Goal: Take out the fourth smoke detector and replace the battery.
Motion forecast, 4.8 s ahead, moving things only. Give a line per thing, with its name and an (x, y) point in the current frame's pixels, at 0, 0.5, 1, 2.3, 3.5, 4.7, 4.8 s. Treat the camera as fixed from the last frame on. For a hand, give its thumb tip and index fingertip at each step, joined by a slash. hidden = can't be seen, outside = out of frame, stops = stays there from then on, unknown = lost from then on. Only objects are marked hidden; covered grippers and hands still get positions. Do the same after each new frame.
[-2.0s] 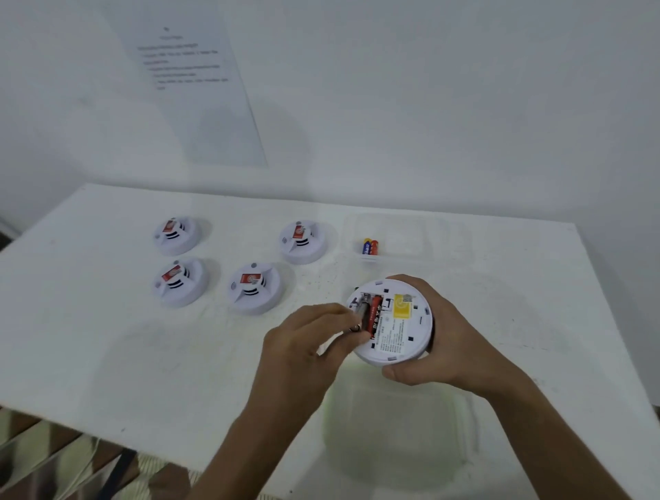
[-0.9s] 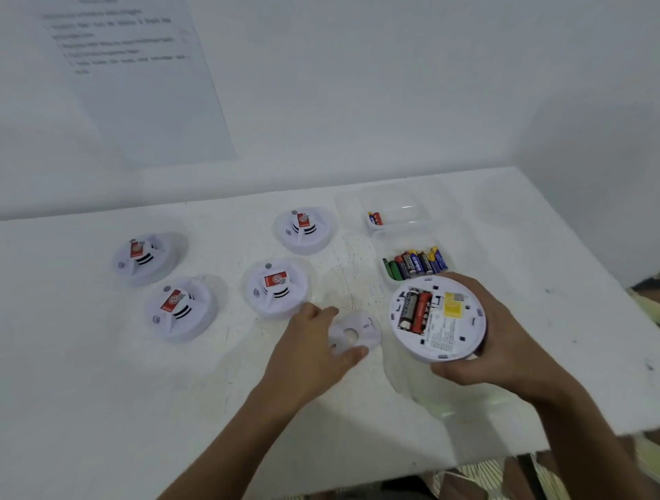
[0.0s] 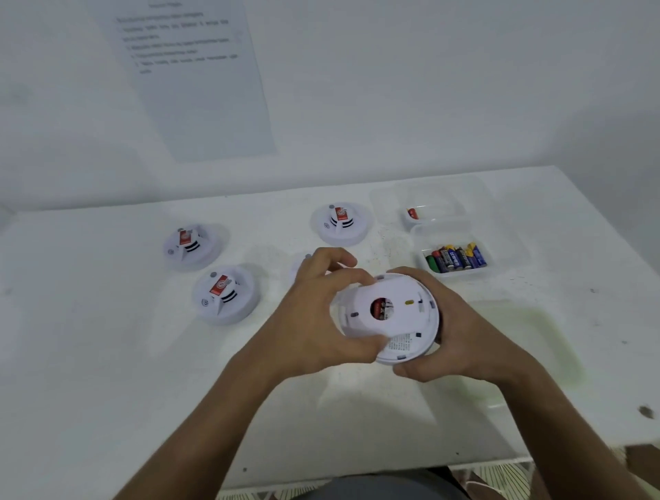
white round smoke detector: (397, 320) (360, 308) (351, 297) (358, 295) (335, 294) (328, 293) (327, 293)
white plastic mounting plate: (382, 309) (354, 303) (343, 291) (355, 286) hidden hidden hidden
left hand: (384, 349)/(382, 292) (355, 335)/(356, 276) (351, 318)/(349, 264) (340, 316)/(348, 264) (323, 338)/(323, 256) (316, 336)/(316, 254) (315, 334)/(314, 253)
right hand: (396, 365)/(384, 278) (362, 351)/(348, 267) (355, 339)/(338, 258) (365, 338)/(340, 258) (340, 339)/(338, 255) (333, 336)/(327, 255) (333, 335)/(326, 255)

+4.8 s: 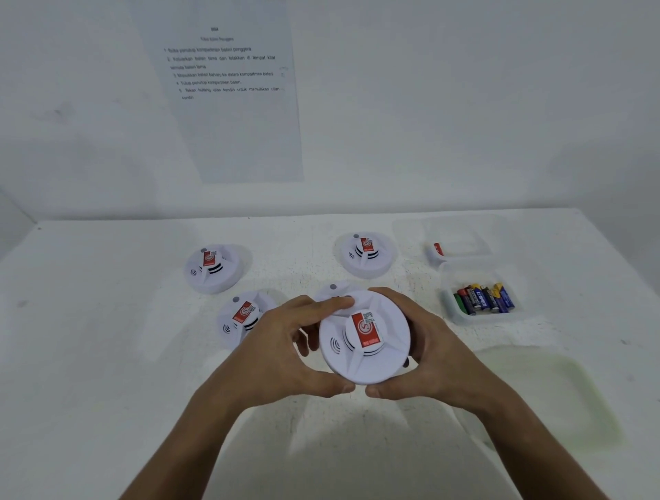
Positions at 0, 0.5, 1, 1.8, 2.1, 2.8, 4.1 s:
white round smoke detector: (364, 337) (363, 336) (363, 339) (349, 331) (348, 327) (350, 327) (290, 255)
left hand: (353, 383)/(353, 295) (354, 377)/(349, 289) (356, 383)/(347, 291) (344, 373)/(335, 288) (343, 370)/(334, 288) (345, 370)/(336, 290) (283, 281)/(279, 261)
right hand: (367, 382)/(362, 295) (364, 379)/(363, 292) (361, 385)/(360, 298) (350, 379)/(347, 292) (350, 375)/(346, 288) (354, 376)/(348, 290) (296, 280)/(303, 255)

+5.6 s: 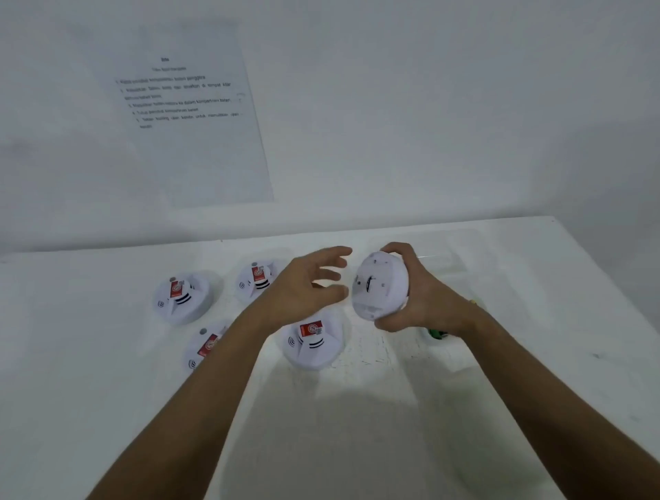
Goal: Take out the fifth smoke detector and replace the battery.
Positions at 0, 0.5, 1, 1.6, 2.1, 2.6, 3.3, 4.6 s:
white round smoke detector: (379, 286) (429, 307) (437, 317) (452, 320) (443, 327) (443, 329) (483, 314) (488, 313)
white plastic mounting plate: (372, 283) (412, 300) (420, 312) (431, 315) (423, 322) (427, 325) (368, 365) (380, 382)
left hand: (348, 289)/(352, 250) (413, 336)/(413, 275) (437, 347)/(420, 296) (454, 354)/(432, 299) (447, 359)/(409, 319) (450, 362)/(417, 317) (389, 401)/(360, 368) (467, 329)/(466, 289)
right hand: (377, 328)/(377, 257) (438, 354)/(419, 270) (442, 366)/(422, 286) (453, 362)/(436, 289) (451, 370)/(424, 298) (455, 373)/(427, 299) (494, 365)/(466, 286) (494, 356)/(468, 280)

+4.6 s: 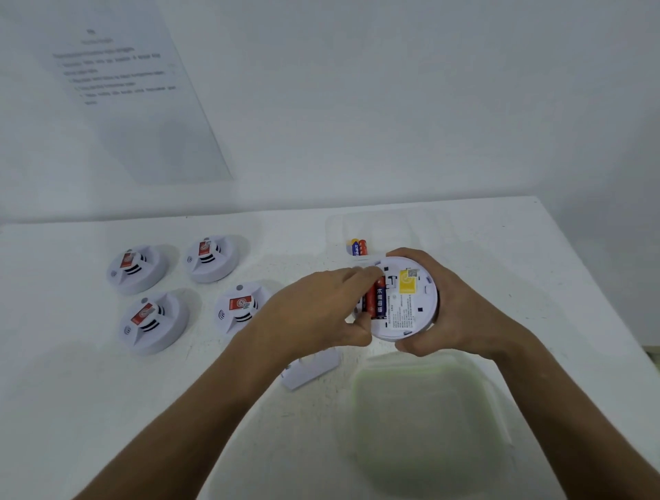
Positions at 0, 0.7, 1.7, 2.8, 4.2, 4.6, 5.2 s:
white round smoke detector: (397, 298) (447, 255) (495, 279) (467, 270) (476, 276) (472, 275) (445, 276)
red and black AA battery: (370, 298) (411, 240) (441, 292) hidden hidden hidden hidden
dark blue AA battery with red end: (381, 297) (431, 250) (480, 274) (449, 266) hidden hidden hidden
red AA battery: (363, 247) (363, 247) (363, 247) hidden (363, 248) (365, 244) (425, 243)
left hand: (372, 314)/(382, 272) (403, 244)/(398, 242) (433, 260)/(438, 249) (455, 249)/(441, 246) (372, 252)/(362, 237) (372, 239)/(362, 232) (420, 235)/(419, 224)
right hand: (400, 344)/(382, 262) (438, 300)/(442, 227) (486, 327)/(490, 248) (457, 311)/(454, 238) (470, 322)/(470, 244) (466, 321)/(467, 241) (437, 321)/(439, 237)

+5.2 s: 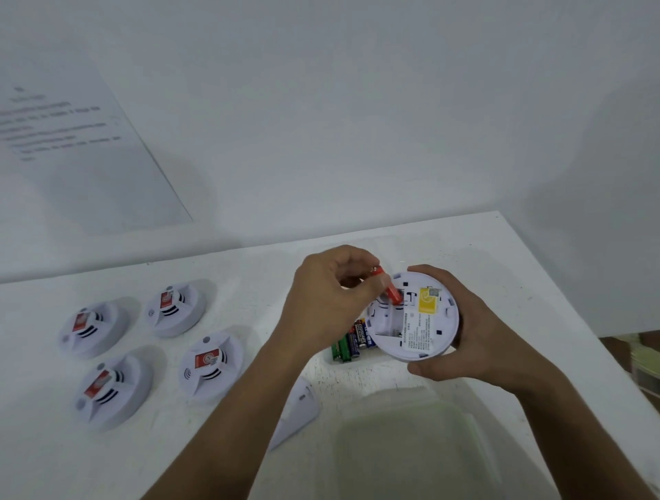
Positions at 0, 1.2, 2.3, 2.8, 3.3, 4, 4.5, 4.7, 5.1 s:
white round smoke detector: (412, 316) (411, 318) (420, 315) (416, 316) (393, 314) (337, 363) (354, 365) (353, 376) (355, 377)
white plastic mounting plate: (296, 414) (296, 414) (296, 414) (296, 414) (296, 414) (296, 414) (281, 414) (283, 411) (265, 408)
red AA battery: (388, 286) (395, 315) (407, 310) (402, 310) (377, 313) (316, 367) (331, 375) (329, 387) (334, 386)
blue and yellow AA battery: (330, 282) (330, 282) (327, 282) (333, 269) (351, 302) (303, 361) (322, 370) (322, 381) (325, 381)
left hand: (384, 276)/(381, 265) (398, 367)/(400, 287) (336, 285)/(324, 276) (337, 260)/(331, 257) (349, 301)/(345, 289) (319, 383)/(282, 323) (288, 433)/(260, 382) (285, 444)/(261, 402) (275, 450)/(243, 422)
right hand: (409, 366)/(403, 275) (409, 361)/(397, 270) (421, 363)/(408, 281) (415, 363)/(404, 281) (392, 364)/(381, 279) (349, 414)/(318, 326) (366, 426)/(336, 330) (370, 438)/(335, 339) (370, 446)/(338, 335)

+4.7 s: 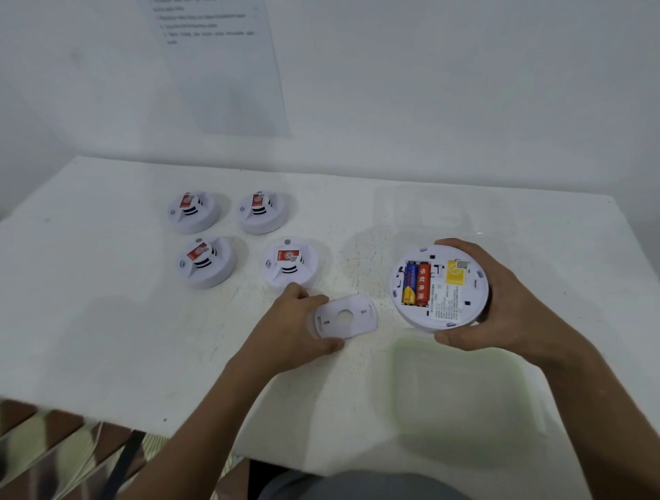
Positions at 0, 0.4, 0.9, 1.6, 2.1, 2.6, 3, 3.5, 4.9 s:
white round smoke detector: (439, 288) (439, 290) (419, 297) (415, 294) (412, 302) (417, 289) (410, 289) (397, 293) (401, 290)
white plastic mounting plate: (344, 318) (336, 304) (415, 295) (411, 290) (408, 298) hidden hidden hidden hidden
left hand: (345, 341)/(328, 304) (344, 335)/(317, 309) (404, 332)/(401, 278) (415, 322)/(418, 266) (391, 335)/(410, 275) (382, 296)/(384, 226) (396, 336)/(400, 246) (385, 337)/(388, 250) (392, 332)/(390, 239)
right hand: (442, 342)/(429, 252) (441, 348)/(428, 253) (416, 344)/(405, 256) (413, 342)/(406, 252) (416, 349)/(398, 262) (419, 342)/(412, 243) (409, 343)/(410, 246) (400, 344)/(398, 250) (400, 344)/(402, 248)

